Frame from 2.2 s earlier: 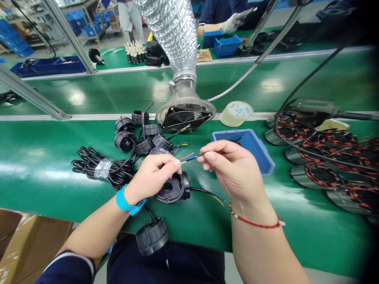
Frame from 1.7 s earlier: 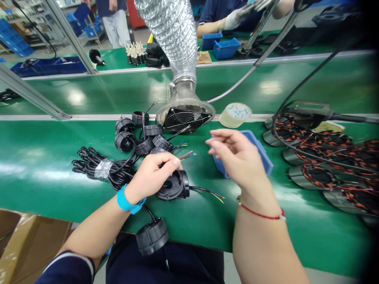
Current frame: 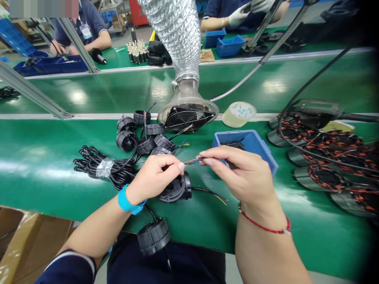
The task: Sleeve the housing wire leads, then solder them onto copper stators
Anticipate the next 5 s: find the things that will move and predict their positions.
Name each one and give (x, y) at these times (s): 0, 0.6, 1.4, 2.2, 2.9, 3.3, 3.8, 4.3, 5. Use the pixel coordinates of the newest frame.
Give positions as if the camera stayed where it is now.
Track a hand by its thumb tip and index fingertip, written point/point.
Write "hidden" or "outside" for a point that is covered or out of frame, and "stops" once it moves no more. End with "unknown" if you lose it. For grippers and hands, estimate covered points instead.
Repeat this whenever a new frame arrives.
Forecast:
bundle of black cables with round housings: (136, 162) (135, 162) (135, 161) (134, 161) (136, 166) (138, 163) (144, 166) (139, 163) (139, 164)
short black heat-shrink sleeve: (198, 159) (199, 157) (186, 156) hidden hidden hidden hidden hidden hidden
short black heat-shrink sleeve: hidden hidden hidden hidden hidden hidden hidden (224, 139) (200, 151)
left hand: (183, 164)/(182, 178) (184, 164)/(181, 178) (177, 162)/(177, 159) (180, 164)/(176, 157) (163, 153)/(162, 148) (171, 275)/(172, 267) (185, 199)/(186, 201) (193, 165)/(190, 162) (186, 162)/(184, 171)
right hand: (204, 159)/(197, 158) (203, 154)/(200, 158) (182, 154)/(184, 156) (189, 151)/(191, 153) (230, 149)/(227, 143) (223, 146)/(220, 145) (228, 140)/(224, 139) (224, 138)/(219, 135) (203, 150)/(195, 147)

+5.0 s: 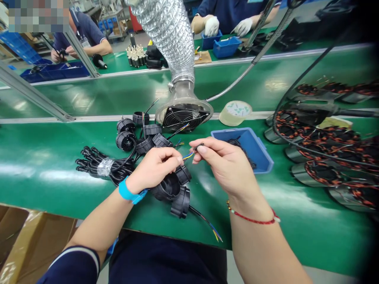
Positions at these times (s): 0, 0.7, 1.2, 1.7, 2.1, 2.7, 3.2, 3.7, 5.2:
short black heat-shrink sleeve: (194, 148) (194, 149) (188, 145) (192, 148) (189, 154) (188, 156) (185, 153) (184, 155) (187, 158)
left hand: (181, 159)/(180, 168) (182, 155)/(182, 163) (179, 149)/(174, 153) (176, 154)/(177, 163) (178, 156)/(173, 167) (178, 155)/(173, 166) (180, 153)/(175, 163) (181, 154)/(176, 164) (181, 168)/(172, 176)
right hand: (196, 147)/(189, 145) (195, 146)/(190, 147) (182, 147)/(178, 146) (194, 146)/(196, 144) (196, 151)/(188, 153) (196, 154)/(186, 158) (187, 152)/(182, 154) (185, 153)/(183, 150) (190, 157)/(184, 150)

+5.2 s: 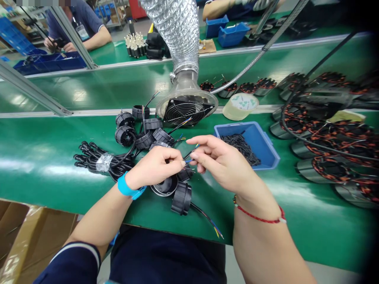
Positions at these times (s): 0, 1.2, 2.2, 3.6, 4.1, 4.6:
left hand: (182, 164)/(173, 172) (179, 155)/(177, 159) (180, 156)/(175, 161) (180, 156)/(172, 162) (181, 160)/(176, 159) (180, 156)/(176, 158)
right hand: (192, 153)/(186, 145) (185, 140)/(186, 144) (184, 142)/(189, 148) (178, 148)/(183, 150) unknown

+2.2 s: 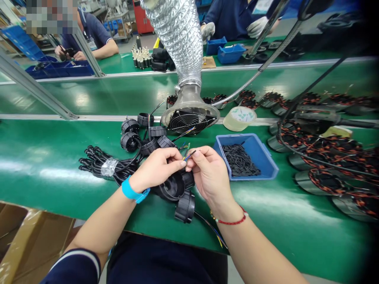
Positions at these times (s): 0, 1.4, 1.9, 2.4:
right hand: (191, 150)/(194, 155) (184, 156)/(188, 157) unknown

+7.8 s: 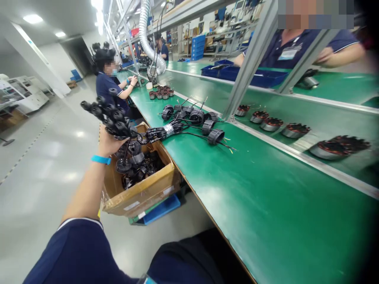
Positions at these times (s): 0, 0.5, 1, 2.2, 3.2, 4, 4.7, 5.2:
bundle of black cables with round housings: (118, 134) (192, 106) hidden (315, 221) (308, 204) (293, 216) (313, 212) (300, 217)
left hand: (129, 135)/(121, 126) (226, 119)/(196, 56) unknown

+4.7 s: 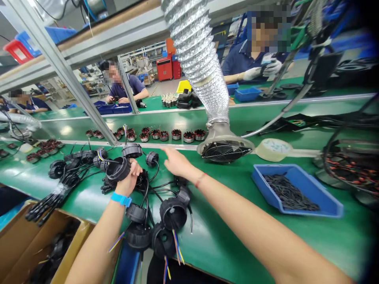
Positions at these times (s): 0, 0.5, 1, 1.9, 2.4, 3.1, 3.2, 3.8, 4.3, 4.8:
bundle of black cables with round housings: (145, 189) (146, 195) (157, 200) (160, 194) (164, 195) (160, 203) stops
short black heat-shrink sleeve: hidden hidden hidden hidden hidden (272, 170) (273, 172) (214, 171) (217, 175) (217, 178)
left hand: (136, 162)/(136, 163) (149, 164)/(152, 159) unknown
right hand: (168, 160)/(161, 151) (171, 177)/(168, 166) (185, 232)/(175, 222) (267, 179)/(263, 176) (270, 174)/(262, 175) (276, 171)/(267, 170) (277, 171)/(267, 170) (218, 172)/(211, 172) (220, 177)/(213, 175) (219, 179)/(215, 179)

